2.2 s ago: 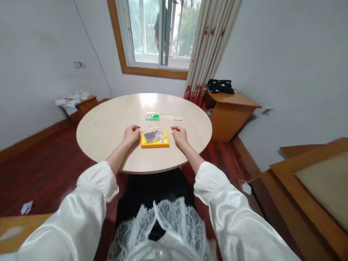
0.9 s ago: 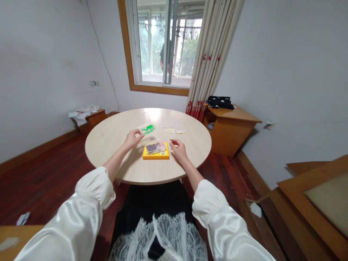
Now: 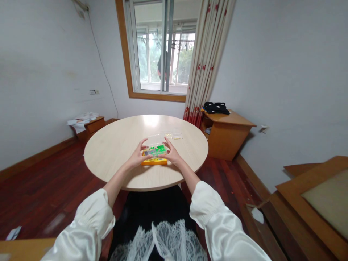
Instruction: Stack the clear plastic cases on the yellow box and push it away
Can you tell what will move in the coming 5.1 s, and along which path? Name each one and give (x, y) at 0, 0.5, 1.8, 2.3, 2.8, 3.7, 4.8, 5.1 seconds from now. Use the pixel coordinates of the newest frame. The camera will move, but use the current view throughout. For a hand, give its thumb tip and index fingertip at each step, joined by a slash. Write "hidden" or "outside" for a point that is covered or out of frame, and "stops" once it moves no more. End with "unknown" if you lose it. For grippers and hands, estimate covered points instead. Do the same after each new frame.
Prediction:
clear case with green pieces: (156, 150) (154, 151) (155, 136) (154, 135) (146, 135) (147, 138) (149, 137) (150, 136)
clear case with pale yellow pieces: (169, 136) (169, 136) (169, 136) (169, 136) (169, 136) (158, 135) (152, 137) (154, 138)
left hand: (152, 156)/(147, 140) (151, 152)/(149, 148) (151, 139)/(151, 136) (151, 137)/(151, 136) (148, 137)/(144, 138) (150, 141)/(144, 131) (149, 139)/(142, 133) (149, 138)/(144, 136)
right hand: (158, 156)/(164, 137) (158, 155)/(158, 146) (156, 140)/(157, 135) (154, 139)/(155, 135) (164, 133)/(164, 129) (161, 137)/(160, 137) (155, 141)/(160, 126) (156, 140)/(156, 131)

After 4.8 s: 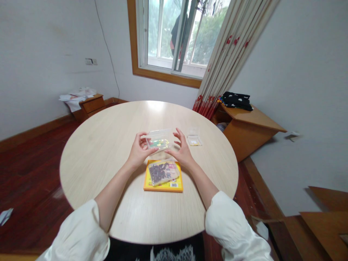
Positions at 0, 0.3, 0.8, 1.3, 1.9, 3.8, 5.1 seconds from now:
small clear plastic case: (194, 139) (194, 139) (194, 139) (194, 139) (194, 139) (184, 140) (181, 141)
left hand: (158, 149)/(147, 135) (159, 148)/(150, 141) (159, 150)/(156, 141) (158, 149)/(156, 143) (156, 147)/(155, 140) (153, 151)/(152, 139) (154, 149)/(152, 139)
right hand: (165, 150)/(176, 128) (167, 149)/(169, 135) (167, 147)/(170, 141) (167, 147)/(169, 142) (169, 146)/(169, 139) (180, 146)/(193, 129) (180, 146)/(180, 140)

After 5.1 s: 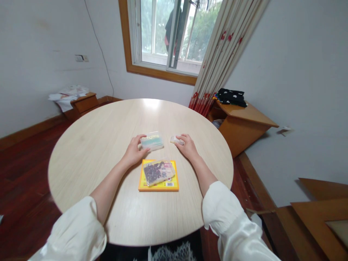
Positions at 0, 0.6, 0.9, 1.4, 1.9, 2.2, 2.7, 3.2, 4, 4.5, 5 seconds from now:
clear case with green pieces: (152, 144) (153, 146) (155, 148) (158, 150) (158, 148) (159, 149) (161, 147) (164, 154) (159, 171) (161, 172) (160, 174)
clear case with pale yellow pieces: (152, 139) (153, 141) (155, 143) (157, 145) (158, 144) (159, 145) (161, 141) (164, 148) (159, 165) (161, 166) (161, 168)
small clear plastic case: (176, 139) (175, 140) (175, 139) (160, 140) (158, 141) (159, 142) (163, 138) (166, 144) (161, 162) stops
left hand: (148, 149)/(146, 138) (150, 152)/(148, 139) (151, 153)/(151, 141) (154, 155)/(149, 133) (154, 156)/(152, 136) (154, 157)/(151, 135) (152, 158)/(147, 133) (141, 141)/(138, 130) (140, 144)/(138, 133) stops
right hand: (175, 144)/(175, 138) (175, 142)/(175, 138) (176, 143)/(176, 137) (163, 145)/(161, 139) (162, 153)/(170, 127) (161, 158)/(164, 131) (165, 154)/(167, 131) (169, 164)/(168, 134) (166, 185)/(161, 145) (165, 187)/(166, 152) (164, 188)/(168, 155)

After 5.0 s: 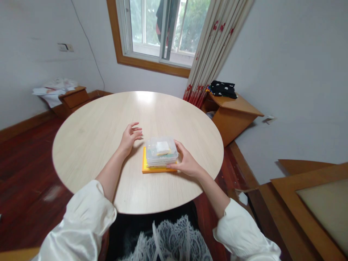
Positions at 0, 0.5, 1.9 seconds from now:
right hand: (165, 167)/(167, 140) (169, 175)/(172, 138) unknown

